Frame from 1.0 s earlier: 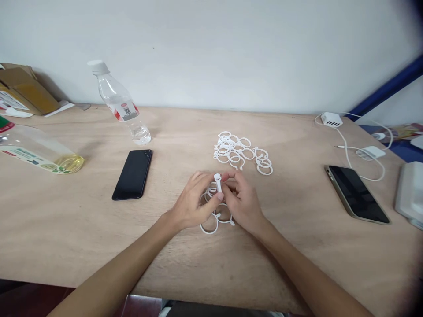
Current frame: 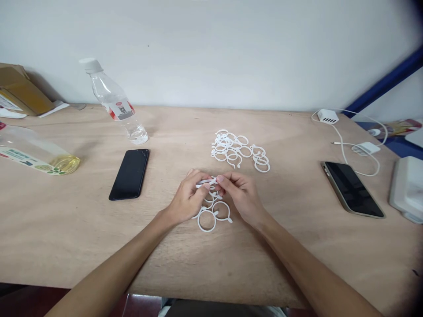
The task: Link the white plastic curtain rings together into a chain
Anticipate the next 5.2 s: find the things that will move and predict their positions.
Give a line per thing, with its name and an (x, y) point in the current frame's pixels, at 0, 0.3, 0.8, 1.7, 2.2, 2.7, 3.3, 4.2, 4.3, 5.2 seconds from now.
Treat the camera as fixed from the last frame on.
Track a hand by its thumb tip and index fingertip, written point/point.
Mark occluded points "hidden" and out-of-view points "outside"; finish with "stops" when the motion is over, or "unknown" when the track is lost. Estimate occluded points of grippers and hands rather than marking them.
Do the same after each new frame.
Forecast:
white plastic curtain ring: hidden hidden hidden (235, 163) (224, 168) (222, 169) (210, 175) (209, 176) (209, 176) (211, 184)
white plastic curtain ring: hidden hidden hidden (232, 169) (227, 177) (234, 180) (234, 180) (234, 180) (234, 180) (229, 173)
left hand: (209, 182)/(213, 185) (207, 180)/(212, 182) (208, 184)/(214, 182) (219, 197)/(222, 184) (223, 192)/(223, 176) (214, 179)/(212, 162) (216, 178)/(216, 170) (216, 178)/(216, 173) (216, 178)/(216, 172) (217, 191)/(222, 177)
right hand: (216, 176)/(217, 187) (234, 164)/(235, 167) (238, 166)/(239, 166) (240, 164)/(241, 161) (229, 169)/(229, 169) (228, 166)/(229, 165) (220, 171)/(215, 172) (225, 167)/(222, 173) (233, 163)/(231, 170) (227, 171)/(228, 170)

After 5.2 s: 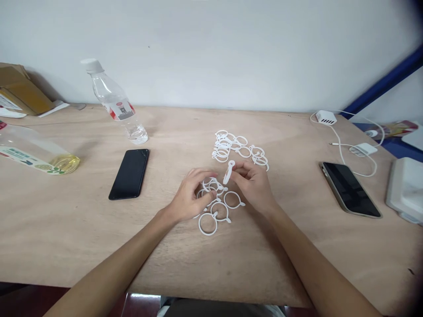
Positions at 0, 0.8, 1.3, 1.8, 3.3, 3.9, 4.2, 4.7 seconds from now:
white plastic curtain ring: (229, 173) (216, 180) (212, 179) (212, 180) (214, 188) hidden hidden hidden
white plastic curtain ring: hidden hidden hidden hidden (237, 148) (212, 172) (208, 173) (210, 183)
left hand: (217, 191)/(221, 177) (220, 190)/(220, 176) (216, 184)/(220, 176) (218, 185)/(224, 182) (223, 199)/(225, 184) (213, 177)/(218, 170) (216, 181)/(215, 168) (219, 188)/(216, 173)
right hand: (226, 171)/(227, 170) (216, 178)/(218, 183) (224, 168)/(219, 180) (219, 172)/(217, 183) (231, 147)/(229, 152) (218, 176)/(216, 185) (213, 183)/(209, 189) (219, 171)/(220, 187)

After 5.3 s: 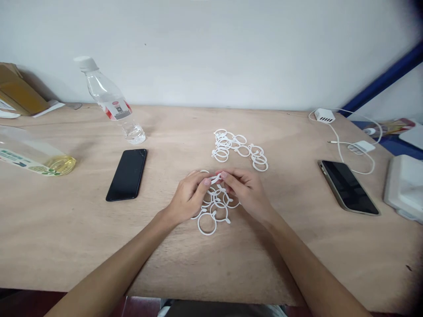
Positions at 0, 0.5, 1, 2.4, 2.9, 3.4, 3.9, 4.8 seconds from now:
white plastic curtain ring: hidden hidden hidden (224, 160) (229, 164) (216, 163) (214, 162) (210, 175)
white plastic curtain ring: hidden hidden hidden (215, 159) (218, 166) (211, 164) (209, 161) (194, 160)
left hand: (212, 177)/(219, 180) (211, 178)/(219, 177) (207, 176)/(218, 180) (209, 178)/(217, 181) (215, 184)/(216, 169) (214, 183)/(218, 168) (211, 179)/(214, 165) (212, 177)/(217, 177)
right hand: (221, 172)/(214, 175) (221, 173)/(220, 181) (219, 173)/(222, 184) (225, 160)/(227, 166) (230, 163)/(235, 169) (214, 162)/(218, 171) (215, 162)/(219, 170) (216, 173)/(214, 180)

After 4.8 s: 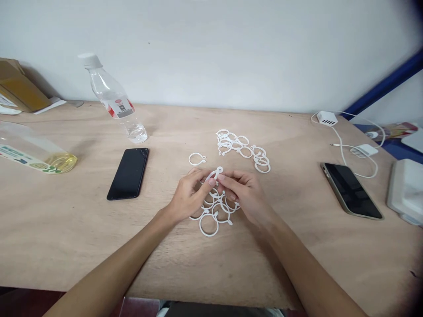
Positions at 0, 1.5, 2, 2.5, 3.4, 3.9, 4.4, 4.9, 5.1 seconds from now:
white plastic curtain ring: (196, 159) (196, 158) (216, 172) (212, 179) (212, 182) (211, 182) hidden hidden hidden
white plastic curtain ring: hidden hidden hidden hidden hidden hidden (225, 150) (224, 155) (217, 162)
left hand: (215, 178)/(219, 177) (212, 177)/(211, 191) (210, 173)/(213, 180) (211, 173)/(205, 192) (210, 172)/(204, 192) (208, 175)/(202, 194) (218, 186)/(214, 184) (217, 185)/(216, 172) (212, 178)/(206, 158)
right hand: (219, 173)/(217, 180) (202, 162)/(201, 158) (229, 177)/(223, 174) (218, 184)/(215, 177) (218, 174)/(218, 186) (217, 176)/(218, 188) (228, 155)/(221, 147) (226, 157)/(220, 156) (218, 167)/(217, 168)

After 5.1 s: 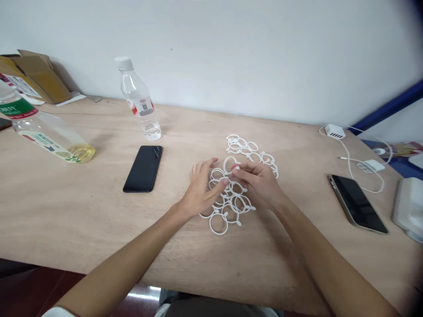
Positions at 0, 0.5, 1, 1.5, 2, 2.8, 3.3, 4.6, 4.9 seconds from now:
white plastic curtain ring: (231, 165) (224, 180) (221, 189) (225, 183) (224, 184) (220, 182) hidden hidden hidden
white plastic curtain ring: hidden hidden hidden (277, 169) (277, 169) (273, 168) (272, 165) (232, 182) (227, 188)
left hand: (225, 180)/(220, 160) (227, 182)/(227, 183) (221, 186)/(229, 188) (225, 177)/(226, 183) (225, 177)/(219, 194) (227, 181)/(225, 185) (231, 187)/(231, 182) (222, 184)/(223, 183) (229, 186)/(223, 191)
right hand: (232, 170)/(230, 170) (232, 180)/(228, 178) (224, 190)/(224, 186) (236, 178)/(232, 184) (232, 179)/(232, 190) (273, 173)/(274, 169) (265, 167)/(262, 166) (236, 181)/(231, 182) (233, 184)/(226, 183)

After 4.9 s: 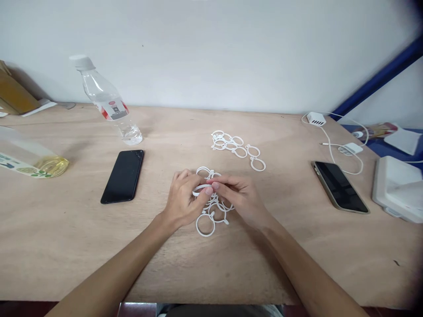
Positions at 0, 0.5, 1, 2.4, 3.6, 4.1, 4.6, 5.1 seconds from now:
white plastic curtain ring: (258, 165) (258, 165) (258, 165) (213, 181) (205, 187) hidden hidden hidden
white plastic curtain ring: (253, 151) (253, 151) (253, 151) (253, 151) (253, 151) (253, 159) (210, 177) (208, 184)
left hand: (210, 185)/(208, 191) (204, 179)/(200, 198) (206, 180)/(198, 196) (211, 184)/(206, 191) (211, 185)/(203, 197) (212, 189)/(216, 183) (209, 181)/(215, 186) (217, 187)/(216, 185)
right hand: (212, 183)/(207, 182) (211, 180)/(211, 190) (228, 169)/(226, 176) (220, 172)/(219, 182) (240, 163)/(237, 161) (252, 161)/(252, 161) (205, 192)/(201, 200) (217, 174)/(215, 183)

